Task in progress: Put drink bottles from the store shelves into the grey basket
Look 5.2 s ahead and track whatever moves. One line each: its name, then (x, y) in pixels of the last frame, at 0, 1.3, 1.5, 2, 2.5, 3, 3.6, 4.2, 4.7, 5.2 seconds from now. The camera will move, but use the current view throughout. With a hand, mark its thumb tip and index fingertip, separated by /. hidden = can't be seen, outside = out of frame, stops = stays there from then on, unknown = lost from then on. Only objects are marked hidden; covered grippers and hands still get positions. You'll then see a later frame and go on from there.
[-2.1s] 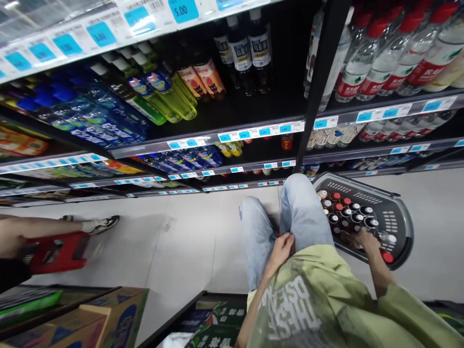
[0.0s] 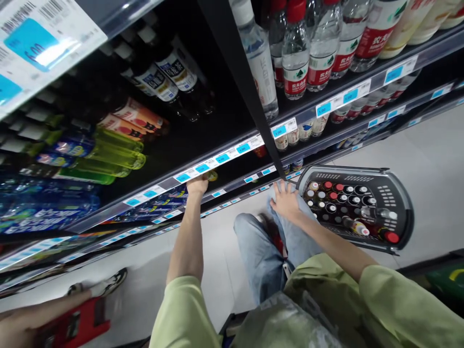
yellow-green drink bottle with white cap: (208, 177) (258, 230) (258, 221) (259, 223) (259, 223) (258, 222) (257, 222) (257, 224) (256, 228) (266, 224)
left hand: (208, 171)/(206, 169) (253, 234)/(244, 228) (269, 238)/(256, 225) (275, 242)/(262, 224) (279, 243)/(264, 224) (278, 241)/(264, 224) (277, 240)/(264, 225) (278, 238)/(265, 227) (275, 240)/(264, 230) (279, 240)/(264, 225)
right hand: (273, 199)/(275, 182) (267, 240)/(263, 230) (262, 239)/(262, 232) (260, 242)/(259, 228) (262, 241)/(260, 226) (262, 240)/(261, 225) (261, 239)/(260, 227) (262, 244)/(262, 229) (257, 231)/(263, 230) (259, 215)/(260, 215)

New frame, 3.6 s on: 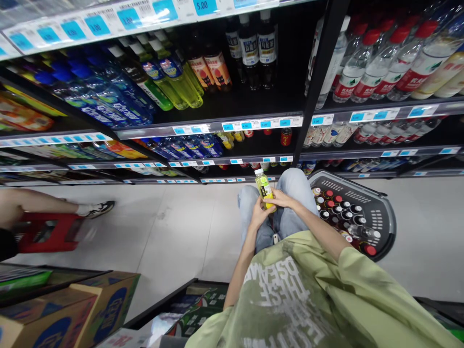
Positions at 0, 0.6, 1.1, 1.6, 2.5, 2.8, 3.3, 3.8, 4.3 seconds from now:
yellow-green drink bottle with white cap: (264, 189) (263, 191) (262, 192) (271, 192) (279, 196) stops
left hand: (276, 207)/(268, 195) (276, 207)/(267, 197) (272, 209)/(266, 198) (276, 211)/(268, 194) (283, 216)/(276, 199) (282, 217)/(273, 197) (285, 218)/(276, 202) (286, 218)/(277, 201) (281, 213)/(273, 199)
right hand: (263, 201)/(264, 194) (262, 205)/(265, 196) (264, 191)/(267, 196) (270, 180)/(269, 183) (282, 173)/(279, 178) stops

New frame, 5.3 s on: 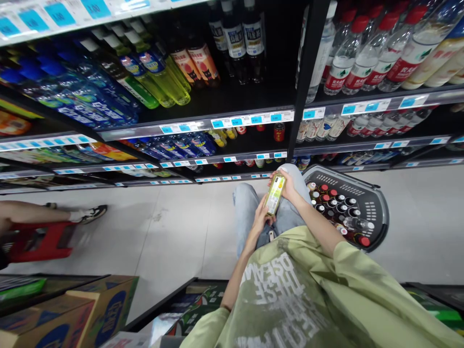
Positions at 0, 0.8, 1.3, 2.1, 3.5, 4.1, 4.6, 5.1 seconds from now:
left hand: (269, 207)/(266, 195) (272, 207)/(260, 198) (270, 205)/(269, 206) (276, 210)/(265, 200) (276, 211)/(266, 199) (279, 212)/(270, 202) (279, 214)/(270, 200) (279, 211)/(273, 205)

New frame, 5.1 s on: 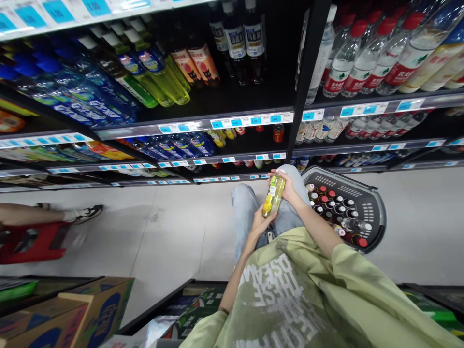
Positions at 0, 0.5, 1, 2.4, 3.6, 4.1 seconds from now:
yellow-green drink bottle with white cap: (274, 195) (274, 196) (275, 196) (263, 197) (349, 192) (365, 204)
left hand: (278, 212)/(272, 206) (275, 211)/(275, 207) (278, 212)/(274, 208) (250, 203)/(256, 212) (267, 198)/(272, 201) (274, 201)/(275, 204)
right hand: (277, 170)/(273, 170) (277, 171)/(274, 171) (276, 171)/(273, 170) (274, 176)/(277, 180) (380, 197)/(379, 201) (388, 205)/(389, 210)

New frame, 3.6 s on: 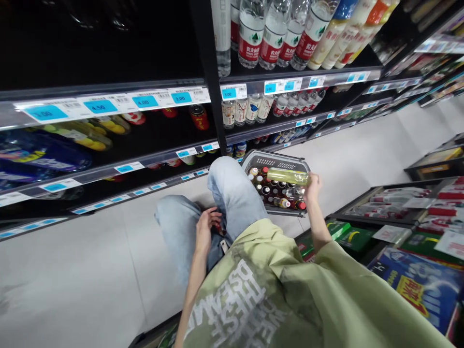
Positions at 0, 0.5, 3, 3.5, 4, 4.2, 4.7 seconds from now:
yellow-green drink bottle with white cap: (288, 176) (301, 180) hidden hidden (297, 180) stops
left hand: (208, 210)/(216, 209) (217, 210)/(221, 210) (225, 211)/(227, 212) (226, 212)/(228, 213) (227, 212)/(229, 213) (227, 213)/(230, 213) (225, 218)/(231, 215)

